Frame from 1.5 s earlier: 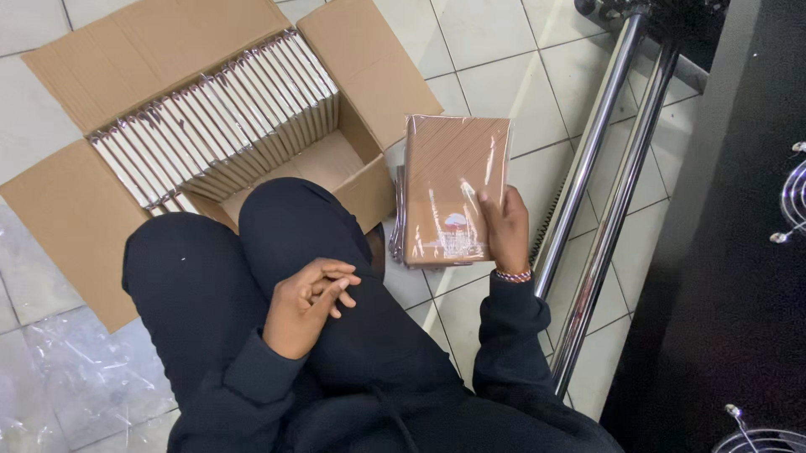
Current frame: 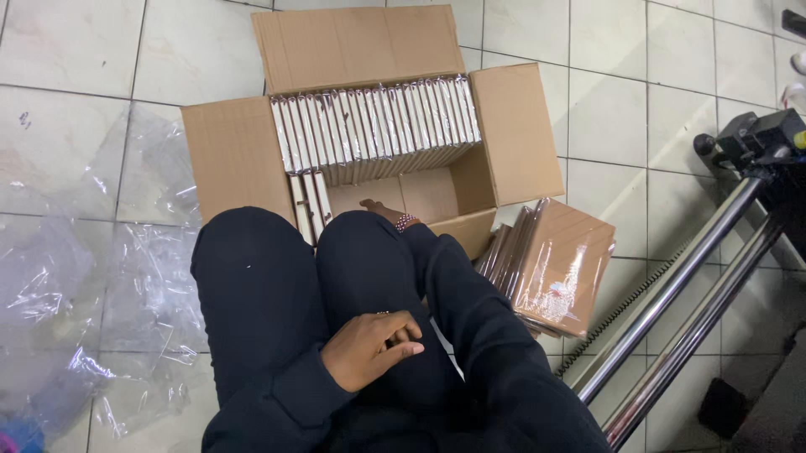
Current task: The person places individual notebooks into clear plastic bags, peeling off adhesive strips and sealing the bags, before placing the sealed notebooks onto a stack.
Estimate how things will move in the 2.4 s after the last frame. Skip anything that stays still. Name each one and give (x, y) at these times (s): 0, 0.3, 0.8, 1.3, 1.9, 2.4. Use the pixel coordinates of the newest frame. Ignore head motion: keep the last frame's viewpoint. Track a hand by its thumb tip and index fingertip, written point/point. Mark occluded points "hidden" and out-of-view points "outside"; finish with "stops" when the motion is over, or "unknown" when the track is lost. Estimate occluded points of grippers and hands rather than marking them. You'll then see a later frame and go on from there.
unwrapped brown notebook with white print: (322, 199) (322, 199) (351, 195) (330, 336) (245, 423) (247, 424)
left hand: (423, 344)/(420, 340) (415, 335)/(414, 327) (416, 337)/(414, 325) (392, 383)/(389, 379) (211, 401)/(184, 449) (223, 451)/outside
right hand: (357, 220)/(357, 199) (338, 213)/(344, 183) (371, 200)/(380, 199) (430, 284)/(443, 276) (347, 386)/(347, 348) (353, 376)/(353, 345)

